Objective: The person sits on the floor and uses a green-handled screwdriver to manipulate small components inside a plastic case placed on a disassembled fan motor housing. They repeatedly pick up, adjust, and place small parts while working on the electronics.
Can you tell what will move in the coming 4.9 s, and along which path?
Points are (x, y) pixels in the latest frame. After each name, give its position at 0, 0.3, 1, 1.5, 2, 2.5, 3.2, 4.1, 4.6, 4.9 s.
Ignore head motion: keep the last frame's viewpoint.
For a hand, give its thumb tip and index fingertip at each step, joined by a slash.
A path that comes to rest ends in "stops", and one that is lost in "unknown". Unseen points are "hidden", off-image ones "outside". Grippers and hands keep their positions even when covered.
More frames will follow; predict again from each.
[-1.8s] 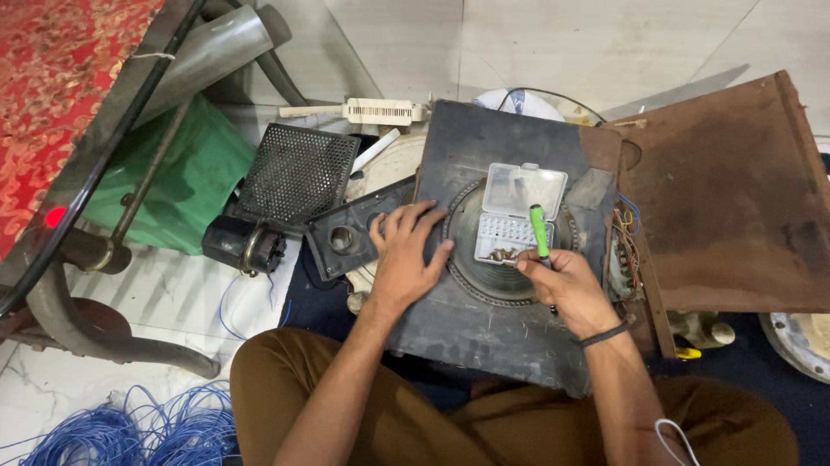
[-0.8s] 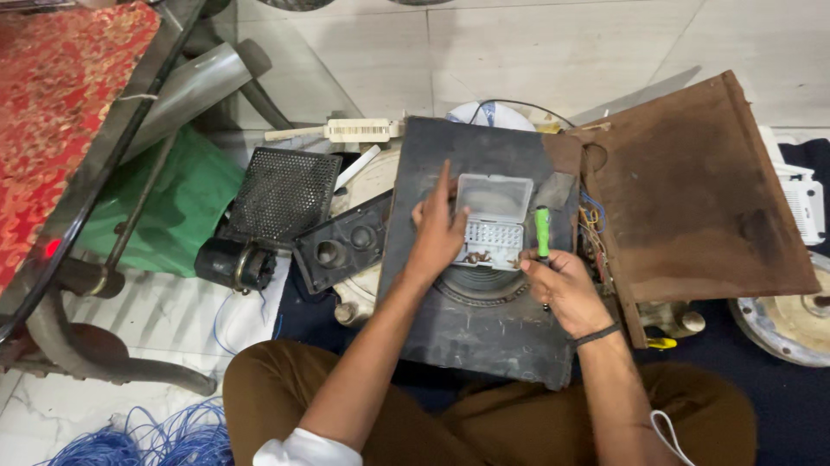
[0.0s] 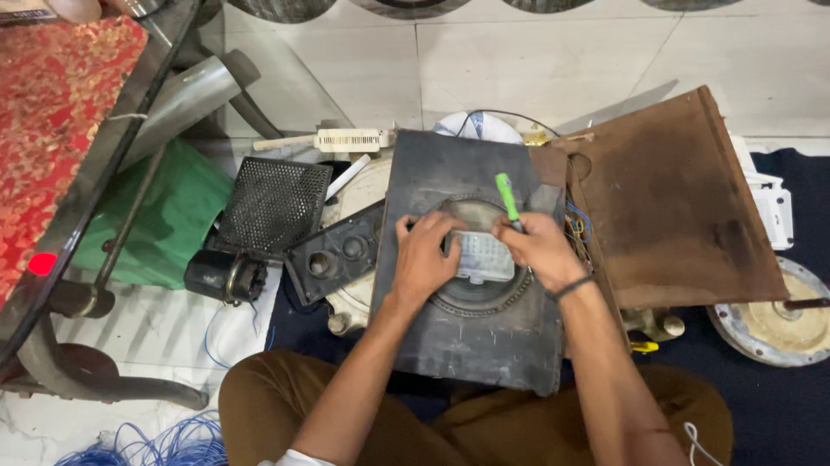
green-handled screwdriver: (511, 208) (475, 179) (470, 178) (472, 180) (472, 179) (491, 145) (472, 157) (458, 168) (473, 169) (470, 172)
left hand: (457, 240)/(463, 228) (440, 217)/(439, 194) (434, 212)/(432, 195) (448, 210)/(446, 198) (454, 206)/(446, 202) (450, 206)/(447, 200) stops
right hand: (497, 232)/(493, 236) (464, 202)/(463, 207) (464, 201)/(466, 207) (464, 202)/(468, 208) (463, 203)/(466, 208) (472, 157)/(467, 149) (452, 169)/(452, 164) (450, 181)/(444, 179) (456, 188)/(471, 185) (450, 189)/(467, 183)

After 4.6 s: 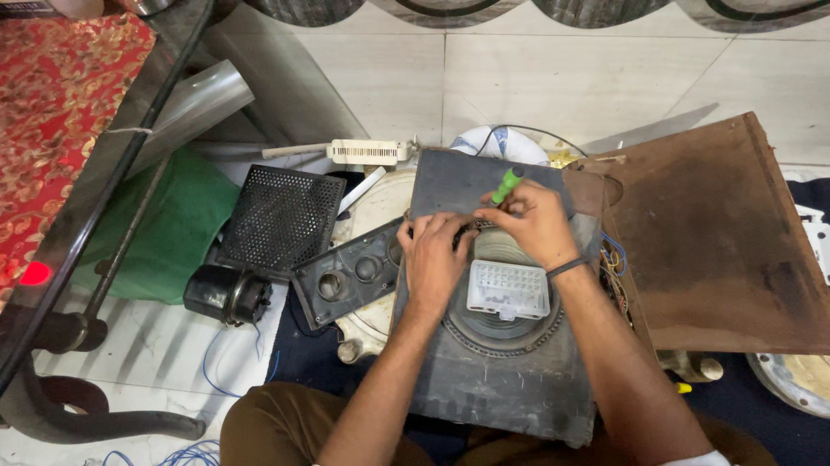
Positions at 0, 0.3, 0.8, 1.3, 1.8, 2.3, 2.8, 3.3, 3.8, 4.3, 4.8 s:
left hand: (473, 233)/(468, 220) (474, 230)/(470, 221) (471, 232)/(474, 222) (479, 237)/(472, 220) (481, 237)/(473, 221) (496, 235)/(480, 200) (488, 219)/(492, 203) (485, 230)/(488, 204) (490, 222)/(488, 201) (479, 223)/(484, 211) (480, 220)/(481, 212)
right hand: (481, 213)/(497, 210) (473, 214)/(492, 207) (502, 204)/(493, 171) (492, 200)/(491, 190) (478, 203)/(505, 195) (481, 187)/(513, 189) (497, 212)/(488, 167) (495, 204)/(509, 186) (502, 213)/(490, 183) (492, 202)/(512, 198) (503, 194)/(496, 160)

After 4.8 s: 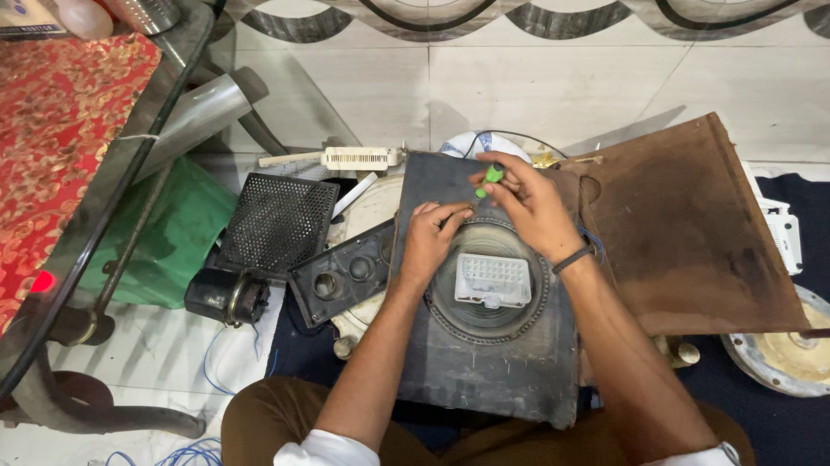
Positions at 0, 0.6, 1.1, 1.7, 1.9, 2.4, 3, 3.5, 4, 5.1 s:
green-handled screwdriver: (489, 181) (491, 174) (486, 176) (480, 180) (479, 180) (476, 182) stops
right hand: (486, 189)/(480, 157) (478, 178)/(502, 169) (474, 182)/(486, 165) (478, 185)/(476, 160) (472, 184)/(485, 164) (464, 185)/(472, 164) (472, 189)/(474, 169) (469, 195)/(462, 169) (467, 204)/(462, 158) (468, 194)/(482, 187)

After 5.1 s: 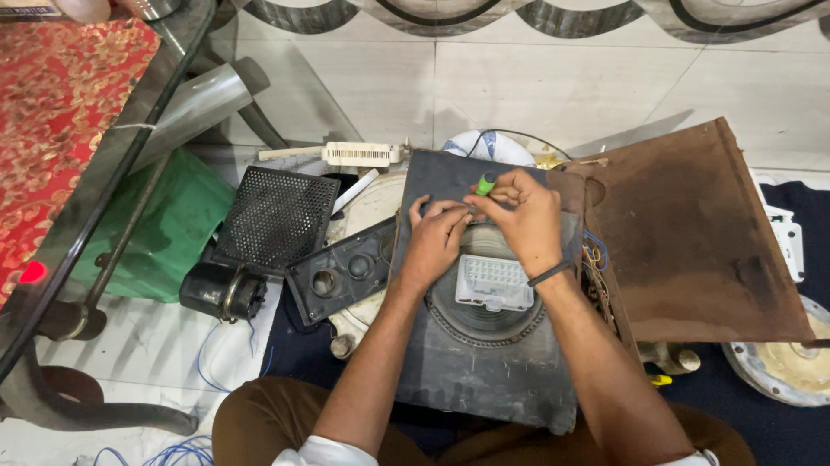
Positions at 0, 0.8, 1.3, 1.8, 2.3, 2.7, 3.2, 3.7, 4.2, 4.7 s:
green-handled screwdriver: (482, 190) (479, 192) (478, 190) (481, 185) (480, 188) (480, 193) (478, 190) (478, 201) (480, 194) (533, 188)
left hand: (466, 221)/(472, 216) (471, 221)/(470, 214) (471, 222)/(472, 215) (466, 218)/(471, 206) (467, 222)/(472, 215) (466, 221)/(472, 213) (467, 221)/(468, 212) (472, 223)/(464, 222) (469, 221)/(463, 214) (471, 222)/(466, 196)
right hand: (477, 196)/(491, 189) (469, 202)/(478, 178) (466, 194)/(484, 186) (476, 192)/(488, 168) (475, 197)/(471, 173) (471, 204)/(475, 179) (470, 198)/(475, 180) (471, 214)/(458, 191) (468, 200)/(474, 190) (524, 194)/(529, 177)

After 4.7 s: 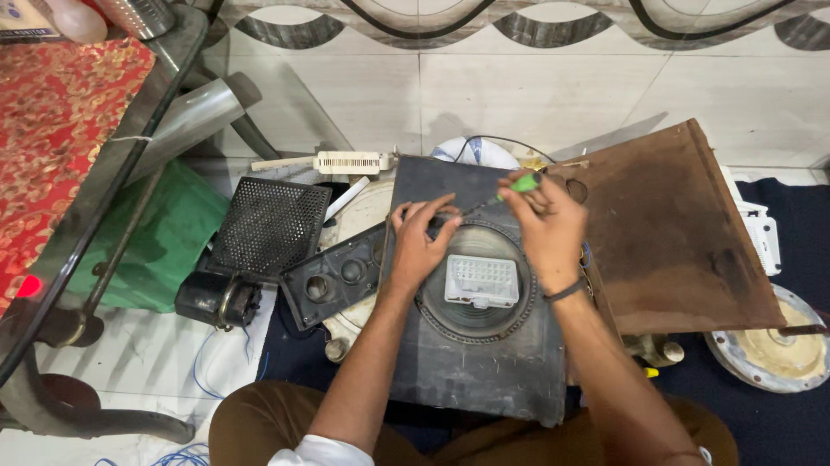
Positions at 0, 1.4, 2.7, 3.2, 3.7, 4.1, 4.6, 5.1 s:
green-handled screwdriver: (515, 188) (586, 284) (546, 296) (558, 297) stops
left hand: (459, 223)/(452, 198) (471, 287)/(462, 261) (462, 262)/(434, 223) (465, 275)/(465, 246) (474, 302)/(480, 283) (483, 308)/(481, 295) (481, 301)/(478, 294) (479, 296)/(480, 288)
right hand: (506, 193)/(510, 177) (612, 285)/(602, 278) (554, 291)/(555, 286) (565, 294)/(566, 288) (574, 292)/(570, 289) stops

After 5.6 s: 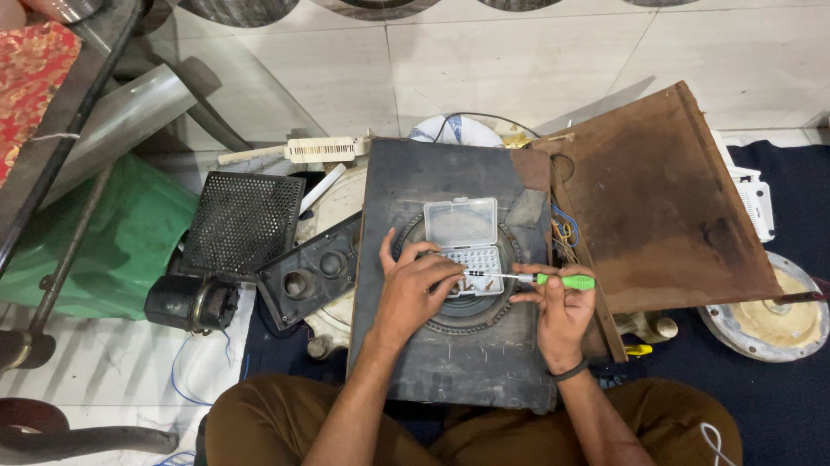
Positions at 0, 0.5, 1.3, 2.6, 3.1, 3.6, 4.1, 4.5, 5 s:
green-handled screwdriver: (551, 280) (549, 280) (549, 279) (600, 205) (566, 205) (564, 205) (555, 211) (557, 214) (548, 210)
left hand: (460, 280)/(462, 272) (460, 282)/(464, 271) (461, 286)/(463, 272) (502, 237)/(515, 225) (503, 234)/(521, 222) (500, 237)/(517, 226) (508, 235)/(523, 222) (530, 247)/(526, 228) (526, 238)/(526, 230)
right hand: (554, 278)/(559, 269) (549, 277)/(555, 267) (547, 277)/(552, 269) (583, 207)/(593, 190) (551, 213)/(564, 193) (549, 211)/(562, 191) (540, 219)/(553, 203) (542, 221)/(553, 207) (545, 224)/(542, 208)

